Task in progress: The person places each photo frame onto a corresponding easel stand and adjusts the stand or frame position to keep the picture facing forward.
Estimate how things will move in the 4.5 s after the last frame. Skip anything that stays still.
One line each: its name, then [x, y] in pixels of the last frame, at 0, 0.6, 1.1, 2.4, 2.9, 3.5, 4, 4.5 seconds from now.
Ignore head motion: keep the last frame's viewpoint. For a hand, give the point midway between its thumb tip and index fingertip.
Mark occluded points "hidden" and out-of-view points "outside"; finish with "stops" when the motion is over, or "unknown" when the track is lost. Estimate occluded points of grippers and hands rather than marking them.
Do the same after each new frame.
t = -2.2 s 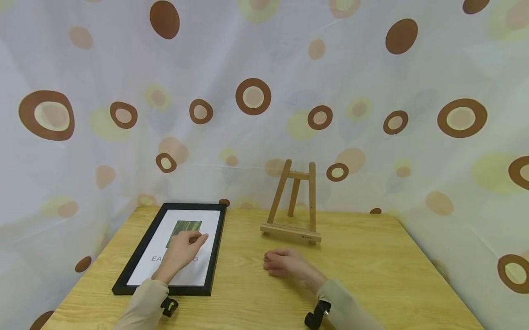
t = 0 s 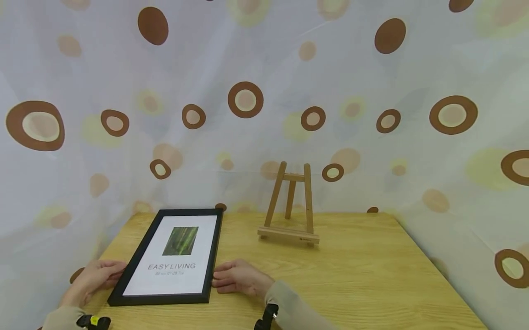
black photo frame with Easy Living print: [173, 252] [173, 253] [172, 252] [177, 252] [188, 243] [196, 230] [201, 219] [212, 211]
left hand: [140, 260] [139, 262] [140, 265] [141, 264] [147, 266] [157, 259] [163, 256] [176, 246]
right hand: [222, 267] [222, 267] [224, 267] [226, 268] [235, 266] [245, 257] [251, 248] [261, 242]

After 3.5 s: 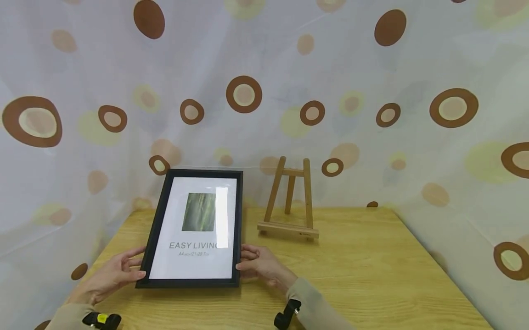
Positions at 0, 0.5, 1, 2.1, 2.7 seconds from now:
black photo frame with Easy Living print: [196, 225] [201, 215] [212, 206] [241, 191] [258, 184]
left hand: [157, 254] [164, 251] [176, 242] [209, 229] [225, 220]
right hand: [245, 251] [251, 243] [261, 237] [288, 226] [303, 222]

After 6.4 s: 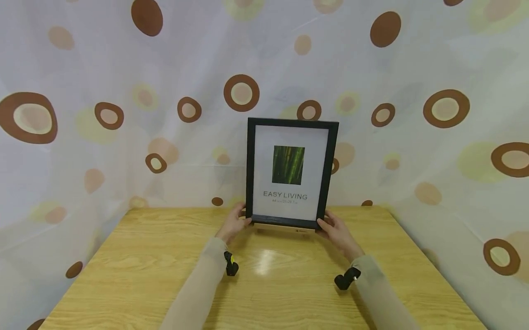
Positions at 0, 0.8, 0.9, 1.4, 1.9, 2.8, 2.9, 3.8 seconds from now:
black photo frame with Easy Living print: [288, 175] [286, 175] [284, 175] [277, 176] [270, 175] [262, 175] stops
small wooden easel stand: [284, 227] [283, 228] [282, 228] [277, 229] [271, 229] [263, 229] stops
left hand: [258, 209] [257, 213] [257, 212] [250, 214] [244, 216] [236, 215] stops
right hand: [323, 212] [319, 213] [319, 213] [313, 213] [307, 212] [299, 211] stops

